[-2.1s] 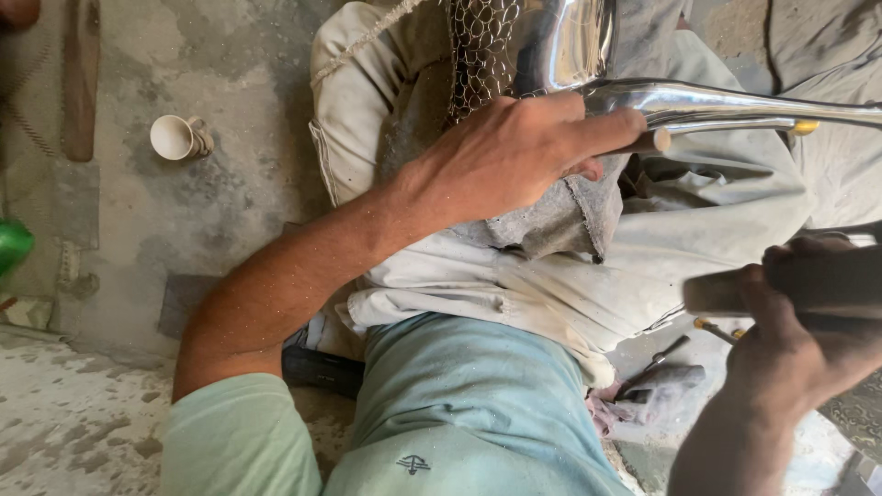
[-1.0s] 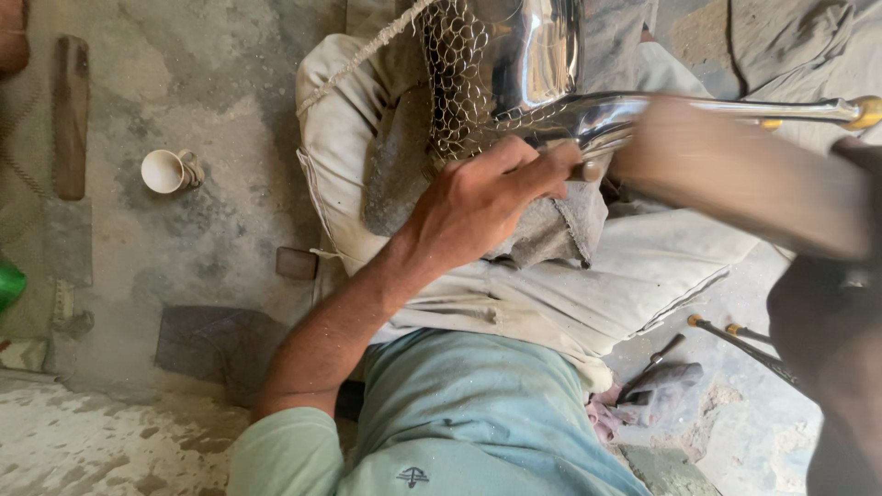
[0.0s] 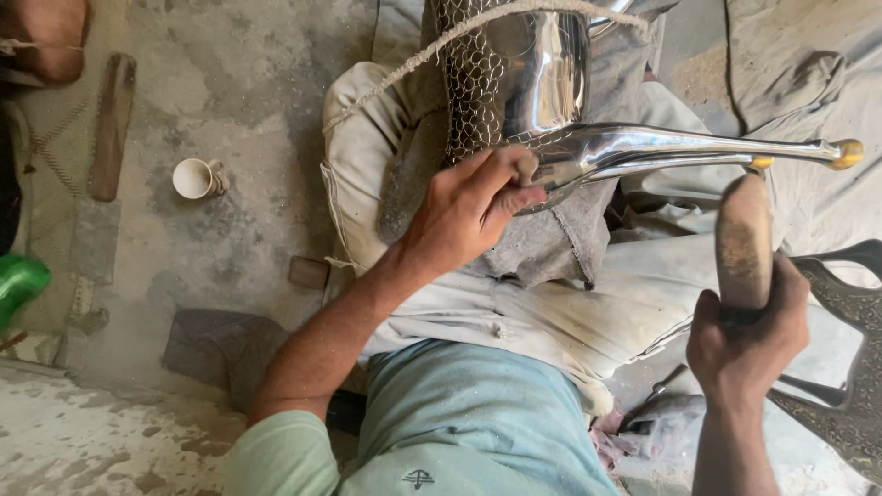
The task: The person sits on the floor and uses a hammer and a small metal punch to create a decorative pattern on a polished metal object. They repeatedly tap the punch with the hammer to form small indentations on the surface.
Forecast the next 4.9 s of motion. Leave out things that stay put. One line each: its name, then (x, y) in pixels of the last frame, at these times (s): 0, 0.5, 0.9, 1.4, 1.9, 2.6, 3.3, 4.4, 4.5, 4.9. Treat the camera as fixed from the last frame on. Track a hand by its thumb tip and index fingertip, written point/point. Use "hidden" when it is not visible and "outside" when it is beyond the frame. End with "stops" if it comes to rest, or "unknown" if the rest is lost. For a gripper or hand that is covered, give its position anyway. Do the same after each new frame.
wooden bar mallet: (744, 255) (666, 235) (627, 274) (762, 242) (779, 284) (777, 274) (834, 247) outside outside outside
small metal punch: (525, 171) (498, 197) (479, 214) (536, 210) (588, 223) (529, 200) (395, 198) (490, 83) (491, 85) (530, 98)
polished metal deer figurine: (521, 83) (518, 82) (517, 80) (520, 80) (522, 87) (521, 95) (510, 61) outside outside outside
left hand: (543, 198)/(533, 165) (516, 226)/(512, 200) (514, 208)/(490, 198) (533, 216)/(548, 198) (551, 199)/(586, 206) (536, 221)/(532, 191) (430, 199)/(414, 186) (523, 99)/(498, 76) (521, 105)/(500, 84) (525, 120)/(511, 92)
right hand: (717, 297)/(763, 269) (716, 213)/(710, 177) (676, 280)/(653, 196) (781, 269)/(797, 193) (757, 306)/(766, 255) (755, 307)/(794, 275) (756, 283)/(782, 256) (776, 106)/(852, 90) (766, 40)/outside outside

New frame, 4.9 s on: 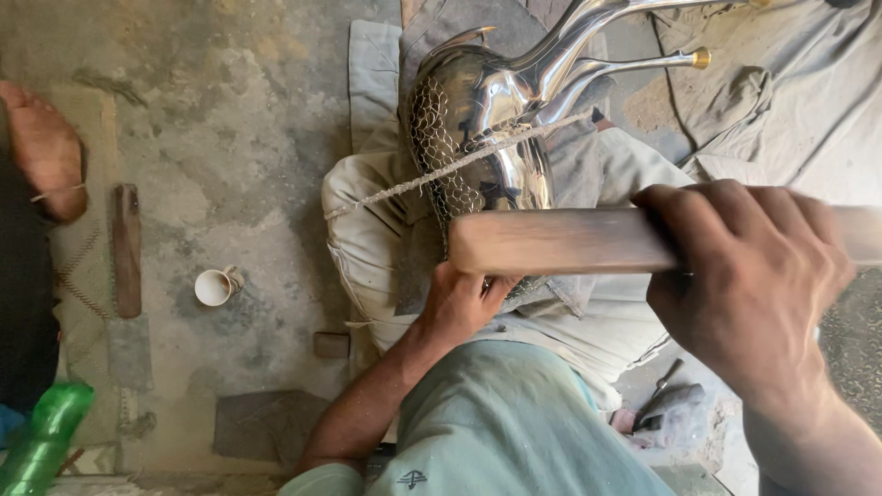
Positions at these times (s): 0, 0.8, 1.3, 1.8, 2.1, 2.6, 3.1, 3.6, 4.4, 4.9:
wooden bar mallet: (655, 240) (767, 307) (676, 241) (584, 172) (566, 189) (644, 194) (738, 251) (687, 284) (623, 201) (562, 208)
small metal punch: (527, 261) (595, 277) (548, 240) (477, 241) (479, 237) (519, 222) (572, 238) (570, 236) (505, 216) hidden
polished metal deer figurine: (491, 158) (494, 156) (490, 149) (477, 139) (478, 145) (481, 145) (482, 148) (482, 149) (466, 147) (467, 145)
left hand: (525, 272)/(510, 252) (558, 265)/(610, 265) (546, 269)/(554, 235) (504, 245)/(481, 235) (504, 243)/(486, 235) (530, 244)/(519, 210) (548, 262)/(572, 221) (547, 248)/(583, 220) (515, 240)/(506, 205) (500, 255)/(490, 242)
right hand: (661, 215)/(660, 196) (677, 311)/(707, 301) (708, 265)/(704, 228) (643, 188)/(608, 119) (609, 188)/(549, 140) (710, 211)/(658, 156) (708, 282)/(723, 238) (699, 301)/(702, 259) (684, 226)/(650, 170) (639, 234)/(584, 162)

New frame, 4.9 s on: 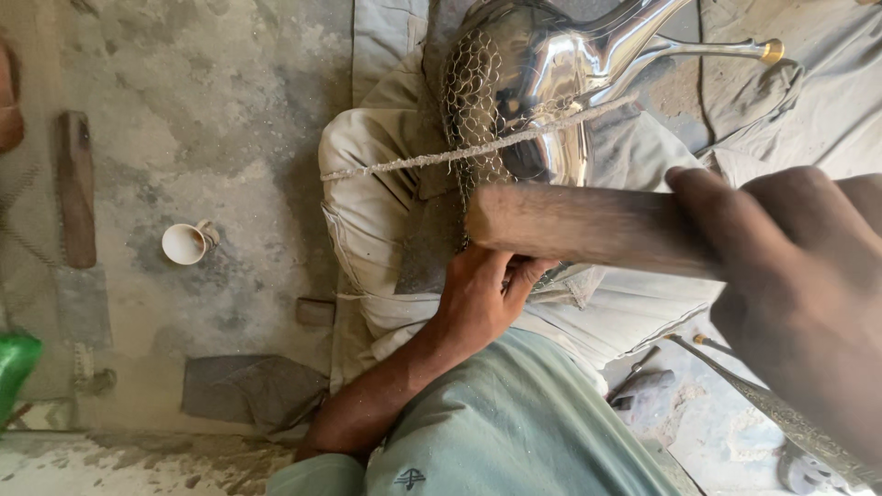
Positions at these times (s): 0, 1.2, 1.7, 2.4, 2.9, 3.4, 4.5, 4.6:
wooden bar mallet: (648, 231) (703, 149) (736, 252) (703, 189) (633, 179) (634, 141) (797, 155) (693, 183)
small metal punch: hidden (533, 207) (599, 217) (576, 209) (510, 229) (486, 230) (576, 210) (542, 211)
left hand: (547, 264)/(534, 246) (554, 241)/(542, 195) (582, 230)/(596, 207) (568, 238)/(576, 201) (535, 243)/(511, 234) (514, 239)/(491, 231) (545, 220)/(565, 207) (546, 228)/(546, 197)
right hand: (737, 275)/(692, 185) (779, 191)/(739, 122) (772, 288)/(778, 239) (755, 220)/(745, 167) (724, 206)/(661, 136) (692, 157)/(657, 108) (759, 213)/(754, 171) (752, 191)/(727, 159)

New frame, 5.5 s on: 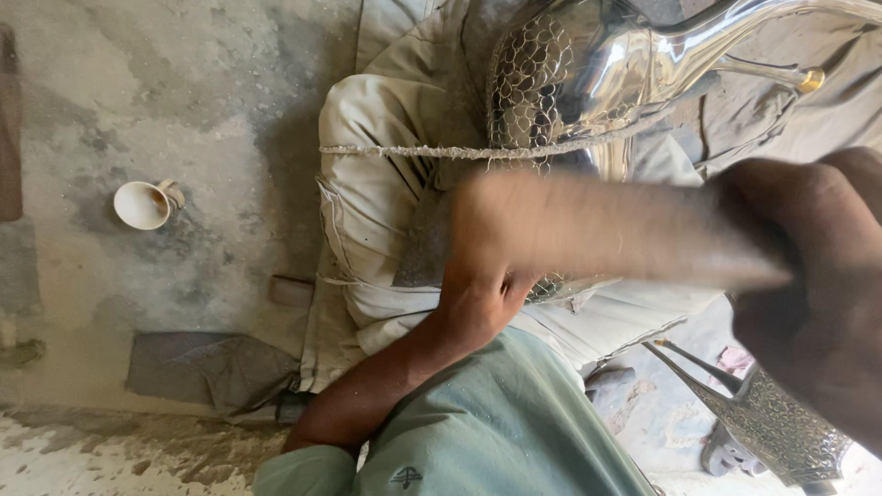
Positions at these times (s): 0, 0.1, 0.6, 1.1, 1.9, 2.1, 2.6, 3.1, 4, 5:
wooden bar mallet: (661, 231) (706, 219) (708, 263) (755, 334) (720, 359) (756, 367) (799, 390) (770, 334) (738, 272) (812, 321)
small metal punch: (556, 234) (552, 234) (515, 251) (482, 267) (572, 307) (687, 291) (689, 284) (684, 299) (639, 265) (677, 288)
polished metal deer figurine: (568, 131) (564, 131) (572, 132) (588, 182) (633, 221) (667, 220) (633, 171) (622, 164) (637, 173) (669, 183)
left hand: (545, 261)/(526, 237) (570, 261)/(560, 229) (558, 263)/(550, 238) (512, 279)/(490, 261) (584, 326)/(583, 296) (670, 321)/(712, 279) (663, 304)/(703, 275) (649, 296)/(691, 289) (643, 294)/(645, 260) (690, 317)/(686, 274)
right hand: (735, 247)/(706, 195) (746, 244)/(715, 189) (780, 307)/(756, 233) (693, 322)/(702, 323) (679, 345)/(676, 347) (694, 366)/(699, 366) (736, 373)/(751, 371) (690, 353)/(719, 348) (769, 322)/(806, 287) (779, 363)/(817, 332)

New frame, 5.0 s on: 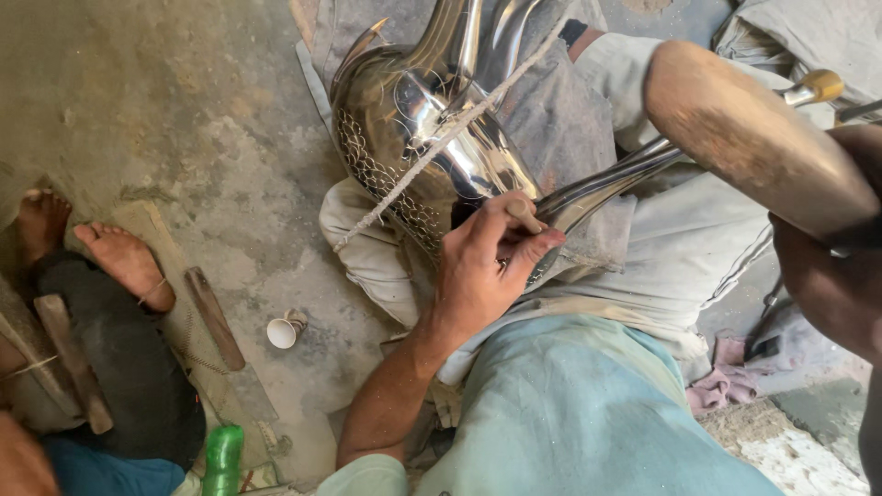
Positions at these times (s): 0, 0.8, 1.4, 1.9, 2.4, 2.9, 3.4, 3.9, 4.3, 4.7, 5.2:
wooden bar mallet: (772, 152) (847, 244) (841, 262) (782, 171) (790, 133) (726, 107) (528, 126) (714, 76) (836, 48) (802, 194) (842, 237)
small metal punch: (526, 219) (652, 245) (657, 236) (566, 220) (456, 226) (484, 218) (495, 214) (538, 181) (584, 195) (632, 208) (646, 195)
polished metal deer figurine: (438, 149) (469, 163) (455, 150) (444, 149) (429, 145) (425, 142) (420, 130) (425, 136) stops
left hand: (556, 238)/(531, 202) (603, 250)/(649, 226) (611, 244)/(673, 218) (578, 242)/(563, 192) (489, 230)/(454, 208) (522, 218)/(489, 205) (529, 215)/(504, 213) (564, 208)/(537, 173) (585, 229)/(585, 172) (590, 211)/(643, 184) (605, 190)/(673, 163)
right hand: (768, 221)/(780, 161) (791, 268)/(800, 230) (782, 274)/(841, 213) (828, 208)/(793, 121) (826, 168)/(811, 105) (812, 104)/(762, 44) (632, 93)/(540, 48) (801, 61)/(736, 4) (823, 125)/(818, 66) (805, 219)/(833, 179) (786, 235)/(873, 180)

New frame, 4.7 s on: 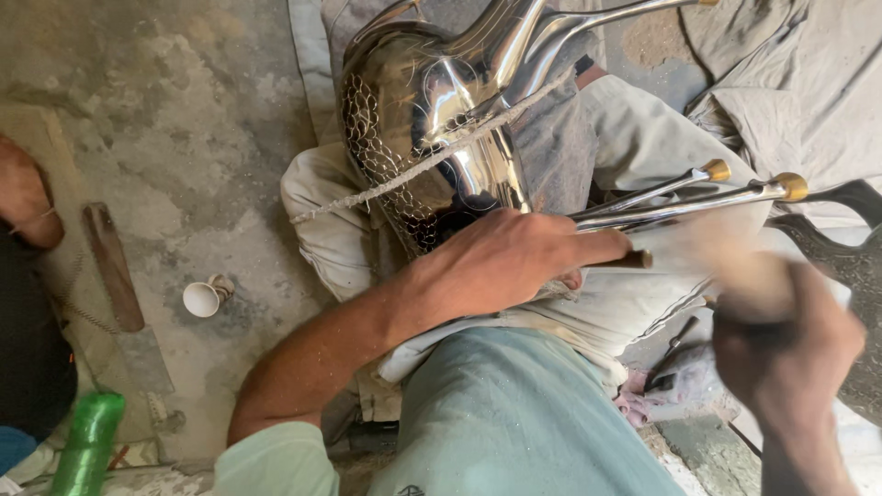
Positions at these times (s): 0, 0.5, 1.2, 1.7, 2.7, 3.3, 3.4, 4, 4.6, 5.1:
wooden bar mallet: (744, 276) (769, 319) (710, 185) (616, 128) (755, 180) (746, 177) (763, 105) (580, 99) (636, 113) (817, 116)
small metal punch: (617, 259) (632, 250) (564, 211) (480, 218) (565, 193) (573, 191) (548, 189) (461, 210) (488, 197) (554, 181)
polished metal deer figurine: (441, 145) (438, 138) (429, 145) (420, 146) (427, 140) (425, 139) (425, 137) stops
left hand: (576, 251)/(634, 241) (596, 237)/(661, 229) (547, 230)/(565, 198) (511, 233)/(488, 225) (555, 224)/(553, 188) (541, 208)/(579, 175) (537, 220)/(538, 191) (492, 220)/(468, 212) (511, 216)/(484, 189) (533, 209)/(538, 175)
right hand: (741, 297)/(772, 270) (728, 308)/(799, 278) (766, 217)/(746, 168) (727, 150)/(683, 81) (783, 225)/(782, 197) (763, 205)/(769, 180) (755, 170)/(757, 147) (675, 92)/(640, 36) (712, 95)/(675, 81) (776, 196)/(766, 165)

